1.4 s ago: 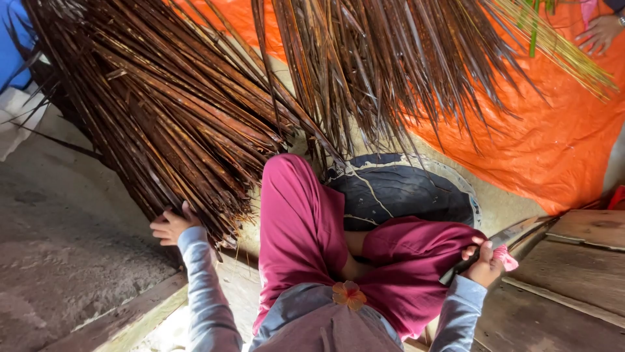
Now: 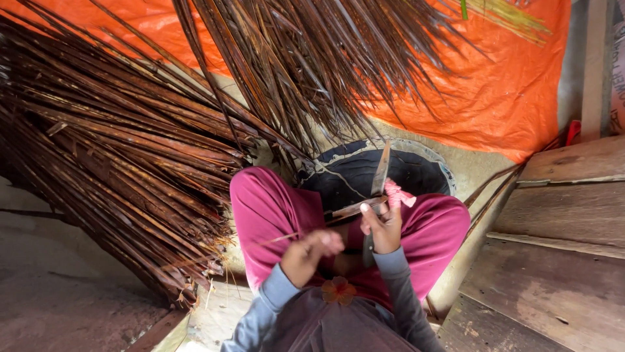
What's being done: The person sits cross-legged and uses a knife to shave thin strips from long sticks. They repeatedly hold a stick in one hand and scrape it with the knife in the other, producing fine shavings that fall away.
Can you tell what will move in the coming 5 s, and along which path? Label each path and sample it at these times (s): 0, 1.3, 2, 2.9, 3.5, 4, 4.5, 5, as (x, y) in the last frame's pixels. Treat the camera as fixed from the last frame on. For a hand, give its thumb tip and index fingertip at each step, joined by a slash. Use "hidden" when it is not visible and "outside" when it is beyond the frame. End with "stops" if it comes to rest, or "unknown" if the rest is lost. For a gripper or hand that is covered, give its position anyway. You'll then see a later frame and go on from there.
knife: (376, 196) (335, 216) (347, 205) (351, 208) (358, 200) (346, 206) (357, 206) (395, 200)
thin palm leaf rib: (288, 236) (277, 238) (246, 246) (263, 228) (267, 237) (271, 235) (271, 242) (231, 231)
left hand: (329, 242)/(335, 238) (309, 226)/(314, 222) (291, 222)/(297, 221) (290, 209)/(296, 208) (299, 218)/(304, 217) (297, 220)/(304, 218) (298, 226)/(305, 223) (249, 226)/(262, 208)
right hand: (365, 207)/(389, 185) (340, 222)/(333, 203) (351, 209)/(345, 194) (354, 218)/(358, 194) (359, 206)/(363, 183) (349, 217)/(350, 191) (361, 214)/(362, 189) (395, 206)/(398, 183)

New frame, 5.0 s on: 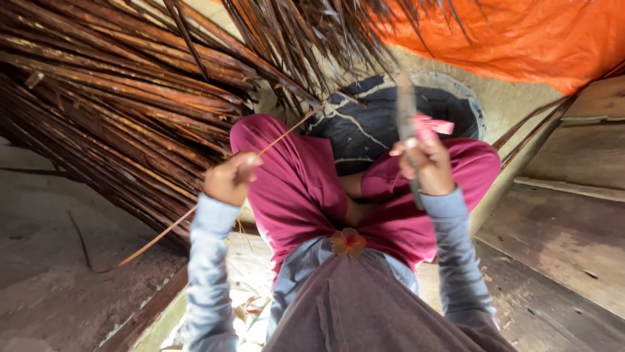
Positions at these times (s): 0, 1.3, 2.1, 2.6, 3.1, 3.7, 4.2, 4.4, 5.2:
knife: (409, 137) (362, 157) (344, 166) (352, 161) (431, 133) (375, 144) (403, 138) (370, 131) (361, 143)
thin palm leaf rib: (227, 179) (267, 199) (262, 193) (269, 195) (243, 194) (264, 182) (280, 144) (304, 118) (351, 88)
left hand: (246, 172)/(258, 152) (298, 181)/(306, 176) (293, 177)/(303, 174) (298, 182)/(307, 177) (267, 182)/(277, 177) (292, 166)/(303, 162) (281, 142)/(283, 145) (307, 115)/(303, 125) (333, 178)/(336, 171)
right hand: (408, 144)/(413, 116) (367, 165)/(367, 137) (351, 181)/(354, 148) (357, 175)/(358, 146) (430, 143)/(428, 130) (377, 155)/(383, 123) (401, 139)/(422, 105) (358, 149)/(378, 114) (335, 159)/(365, 130)

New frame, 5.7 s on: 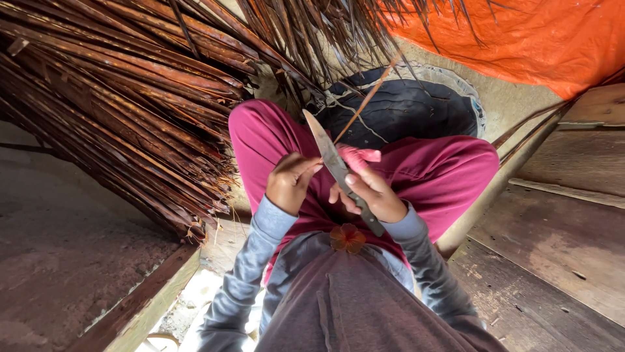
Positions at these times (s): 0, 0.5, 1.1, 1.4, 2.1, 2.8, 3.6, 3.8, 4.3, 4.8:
knife: (339, 171) (335, 165) (348, 161) (320, 177) (375, 148) (343, 165) (344, 159) (325, 180) (368, 147) (377, 132)
thin palm leaf rib: (366, 103) (392, 100) (393, 100) (382, 103) (424, 104) (415, 105) (380, 117) (387, 105) (396, 107) (377, 116)
left hand: (319, 165)/(322, 160) (301, 176)/(305, 175) (297, 174)/(301, 172) (307, 172)/(303, 174) (303, 175)/(306, 170) (316, 175)/(323, 183) (301, 181)/(308, 196) (304, 178)/(310, 187) (291, 192)/(298, 195) (269, 195)/(274, 191)
right hand: (347, 178)/(344, 143) (342, 175)/(341, 146) (354, 173)/(352, 149) (325, 187)/(322, 158) (378, 157)/(382, 128) (353, 181)/(353, 150) (354, 175)/(348, 152) (333, 189)/(326, 163) (372, 161)/(371, 131) (381, 141)/(382, 111)

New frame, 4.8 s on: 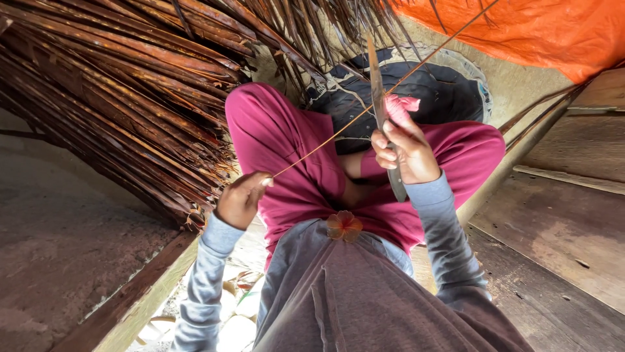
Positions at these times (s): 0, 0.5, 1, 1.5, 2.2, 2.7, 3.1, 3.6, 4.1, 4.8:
knife: (381, 117) (330, 170) (343, 151) (353, 151) (372, 136) (325, 183) (367, 141) (341, 166) (369, 139) (413, 103)
thin palm leaf rib: (381, 100) (372, 117) (368, 117) (340, 130) (374, 124) (371, 124) (361, 130) (361, 123) (364, 132) (344, 147)
left hand: (269, 182)/(275, 178) (325, 168)/(332, 176) (293, 189)/(299, 186) (295, 178)/(304, 178) (299, 193)/(307, 187) (308, 182)/(318, 181) (288, 192)/(298, 187) (332, 179)/(337, 173) (295, 202)/(307, 201) (252, 232)/(260, 234)
right hand: (385, 126)/(386, 94) (337, 184)/(337, 150) (352, 167)/(351, 139) (364, 167)/(363, 129) (382, 153)/(381, 122) (333, 192)/(326, 162) (375, 154)/(370, 128) (349, 179)/(347, 146) (376, 158)/(375, 129) (415, 110)/(417, 78)

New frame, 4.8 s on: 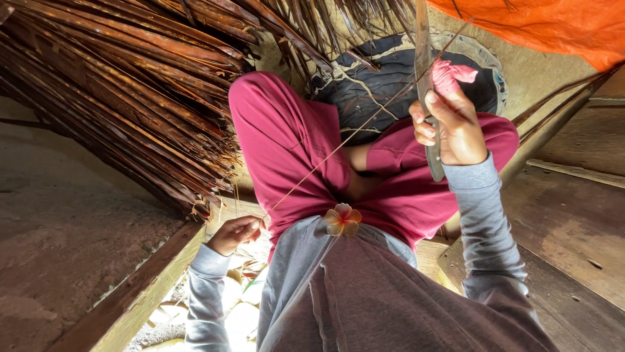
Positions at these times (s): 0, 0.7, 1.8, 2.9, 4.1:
knife: (426, 90) (379, 119) (412, 103) (404, 118) (430, 92)
thin palm leaf rib: (352, 136) (301, 136) (344, 125) (363, 123) (349, 149)
left hand: (258, 221)/(266, 223) (265, 200)/(275, 192) (284, 193)/(295, 198) (298, 180)/(308, 184) (256, 233)/(264, 232)
right hand: (428, 97)/(432, 63) (389, 139)/(380, 103) (419, 116)/(417, 81) (410, 135)/(411, 97) (435, 107)/(440, 68)

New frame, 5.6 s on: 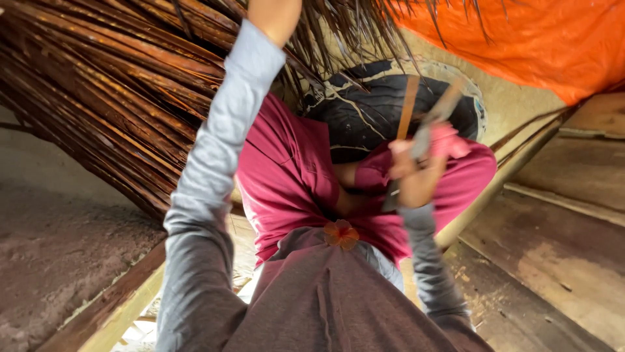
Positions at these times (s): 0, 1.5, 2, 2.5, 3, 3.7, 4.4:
knife: (422, 142) (484, 94) (502, 98) (528, 105) (338, 141) (341, 133) (328, 129)
thin palm leaf rib: (407, 110) (521, 27) (549, 46) (530, 45) stops
long brown palm leaflet: hidden (166, 5) (189, 14) (325, 34) (371, 48) (469, 73) (451, 57)
right hand: (397, 145)/(417, 130) (458, 96)/(489, 86) (473, 104)/(508, 96) (518, 112)/(518, 109) (354, 156)/(345, 120) (352, 149)/(343, 129) (336, 135)/(330, 118)

